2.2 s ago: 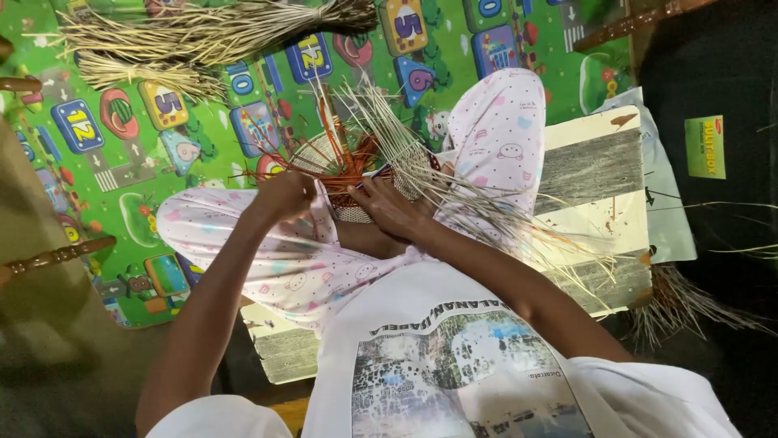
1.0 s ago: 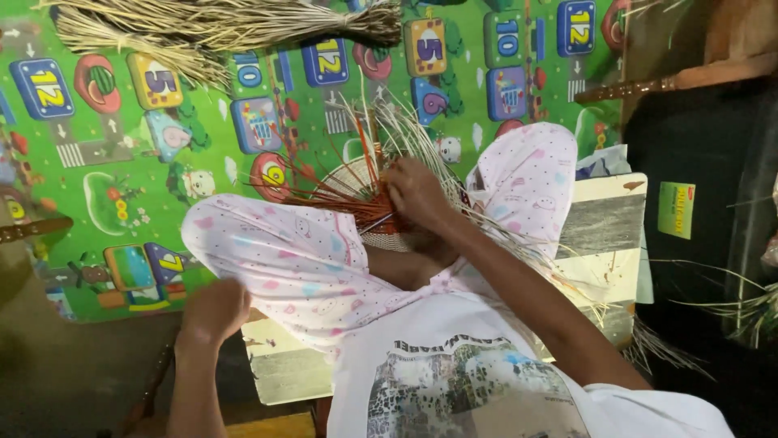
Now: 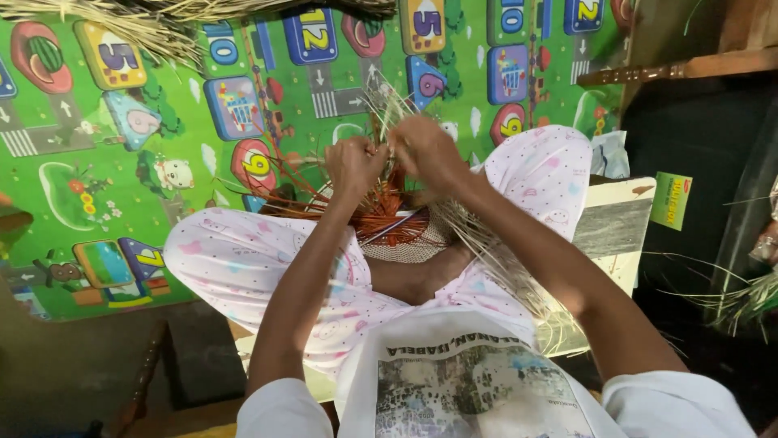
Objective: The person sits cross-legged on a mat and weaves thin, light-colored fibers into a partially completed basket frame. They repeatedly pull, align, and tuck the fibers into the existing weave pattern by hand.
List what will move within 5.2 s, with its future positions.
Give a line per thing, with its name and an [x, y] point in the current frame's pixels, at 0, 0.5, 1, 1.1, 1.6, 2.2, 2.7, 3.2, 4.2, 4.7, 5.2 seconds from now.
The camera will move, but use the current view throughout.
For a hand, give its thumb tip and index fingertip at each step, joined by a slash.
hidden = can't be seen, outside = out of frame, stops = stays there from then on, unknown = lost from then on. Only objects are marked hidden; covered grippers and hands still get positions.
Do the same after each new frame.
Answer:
bunch of pale weaving fibers: [438, 201] [450, 215] [400, 129] [404, 130] [411, 130] [403, 140] [405, 139] [411, 143] [411, 141] [417, 136] [411, 131]
left hand: [386, 150]/[371, 161] [419, 201]/[412, 198] [423, 200]/[422, 194] [424, 195]/[420, 194] [431, 203]/[427, 196] [428, 200]/[420, 200] [430, 199]/[428, 195] [435, 197]/[427, 193] [446, 195]/[438, 186] [444, 191]/[434, 187] [455, 191]/[442, 185]
right hand: [396, 138]/[398, 137] [446, 220]/[444, 209] [422, 205]/[426, 193] [433, 210]/[442, 199] [429, 188]/[439, 173] [432, 201]/[440, 196] [429, 197]/[440, 191] [432, 194]/[443, 188] [439, 188]/[446, 187] [439, 185]/[451, 181] [439, 178]/[447, 174]

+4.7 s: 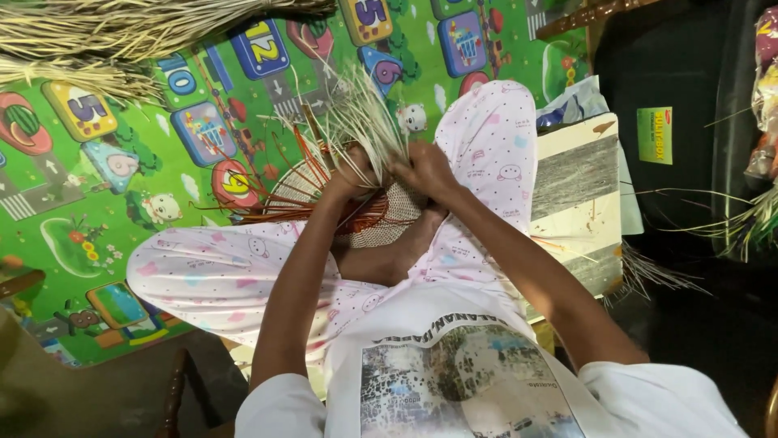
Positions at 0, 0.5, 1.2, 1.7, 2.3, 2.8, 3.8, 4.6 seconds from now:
bunch of pale weaving fibers: [373, 128] [365, 126] [364, 139] [364, 138] [362, 140] [370, 138] stops
left hand: [391, 174]/[384, 172] [398, 171]/[388, 168] [401, 173]/[393, 158] [401, 175]/[395, 165] [399, 174]/[399, 169] [400, 164]/[394, 167] [399, 165]/[396, 162] [388, 156]/[397, 158]
right hand: [389, 169]/[400, 163] [385, 162]/[393, 156] [407, 177]/[412, 177] [402, 181]/[411, 169] [406, 179]/[408, 174] [404, 172]/[415, 169] [389, 152]/[394, 147] [403, 167]/[402, 163]

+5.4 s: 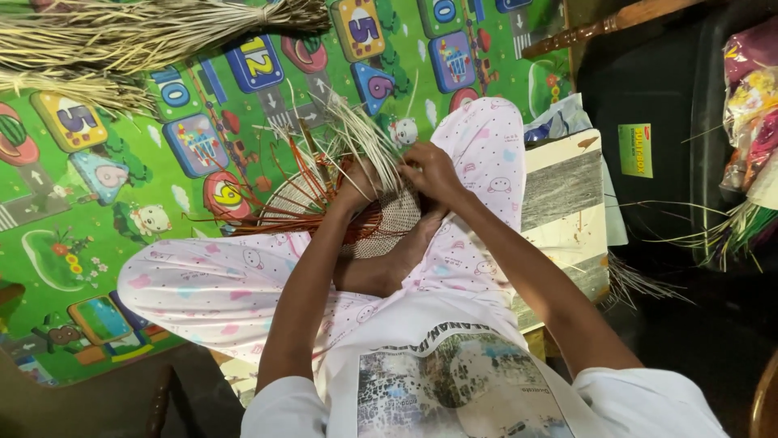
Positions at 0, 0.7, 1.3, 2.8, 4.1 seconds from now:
bunch of pale weaving fibers: [370, 144] [370, 148] [372, 149] [380, 151] [423, 203]
left hand: [395, 170]/[383, 182] [406, 172]/[389, 180] [402, 174]/[397, 176] [293, 76]/[307, 82] [405, 179]/[409, 169]
right hand: [398, 167]/[400, 164] [404, 169]/[405, 167] [409, 175]/[410, 173] [440, 208]/[438, 205] [416, 175]/[406, 170]

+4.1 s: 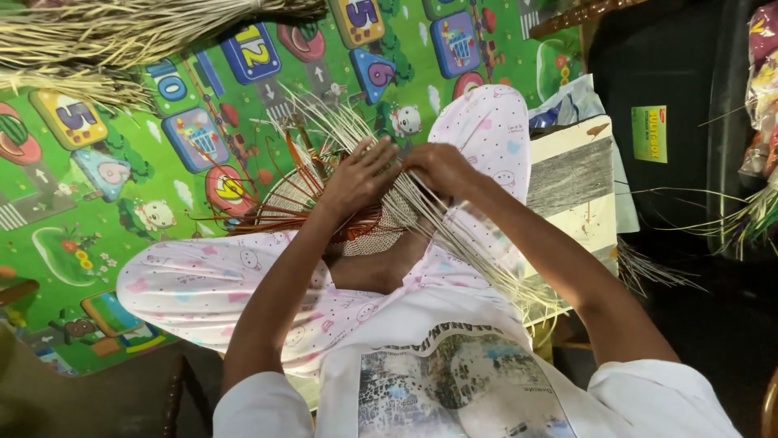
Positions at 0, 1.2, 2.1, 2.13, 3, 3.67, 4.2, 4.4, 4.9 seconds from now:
bunch of pale weaving fibers: [419, 201] [417, 214] [417, 208] [417, 206] [420, 207] [423, 208] [414, 199] [414, 201] [405, 192]
left hand: [399, 177]/[403, 166] [408, 160]/[405, 162] [405, 152]/[407, 160] [408, 152]/[407, 157] [406, 162]/[405, 157] [397, 166]/[405, 159] [229, 317]/[235, 307] [285, 268]/[262, 268] [358, 194]/[359, 198]
right hand: [412, 172]/[401, 167] [553, 49]/[525, 43] [511, 52]/[478, 54] [488, 76]/[464, 77] [528, 73]/[533, 60] [412, 164]/[399, 157] [415, 166]/[399, 157] [409, 173]/[396, 160] [401, 169]/[399, 163]

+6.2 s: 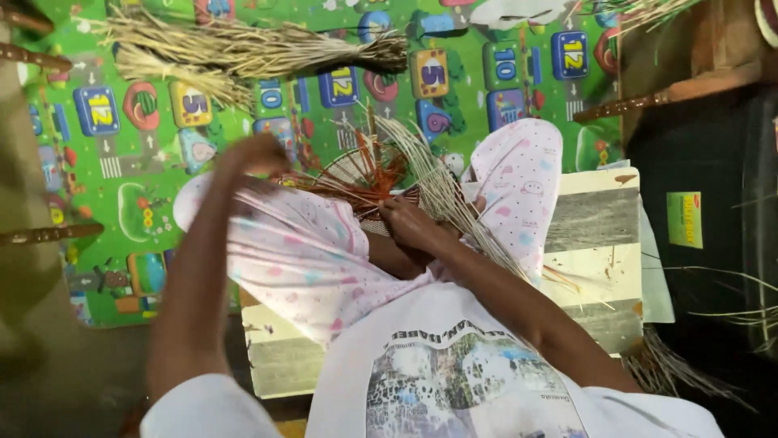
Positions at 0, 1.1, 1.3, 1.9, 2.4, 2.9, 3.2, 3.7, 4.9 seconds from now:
bunch of pale weaving fibers: [440, 190] [440, 190] [447, 197] [402, 116] [401, 131] [403, 131] [410, 125] [403, 143] [413, 136]
left hand: [293, 167]/[289, 170] [363, 199]/[357, 208] [407, 176]/[407, 174] [416, 181]/[414, 180] [418, 174]/[413, 176] [415, 171]/[416, 168] [415, 174]/[415, 175] [413, 182]/[408, 180] [426, 171]/[423, 167]
right hand: [389, 221]/[381, 215] [455, 187]/[440, 162] [432, 180]/[417, 165] [406, 153]/[414, 149] [422, 172]/[425, 164] [409, 167]/[421, 164] [422, 141]/[429, 148] [428, 187]/[429, 178] [432, 174]/[438, 162]

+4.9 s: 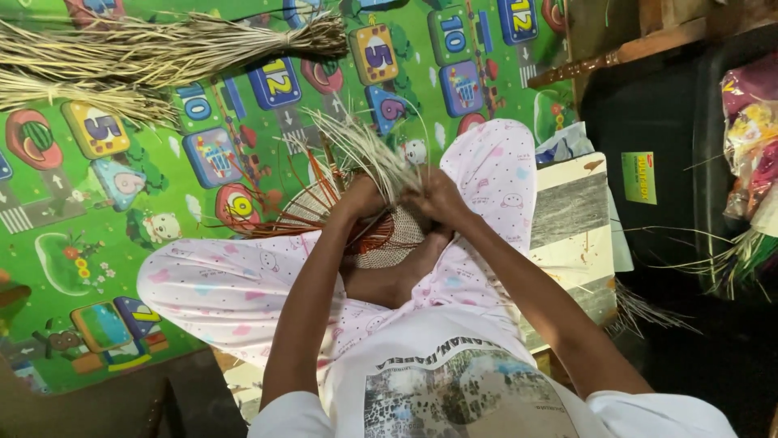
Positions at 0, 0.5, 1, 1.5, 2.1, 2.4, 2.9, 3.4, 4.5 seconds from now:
right hand: [406, 201]/[410, 188] [404, 208]/[407, 203] [405, 198]/[406, 194] [400, 197]/[406, 189] [399, 199]/[403, 193] [391, 178]/[392, 176] [413, 188]/[415, 191] [409, 187]/[414, 183] [412, 193]/[413, 192]

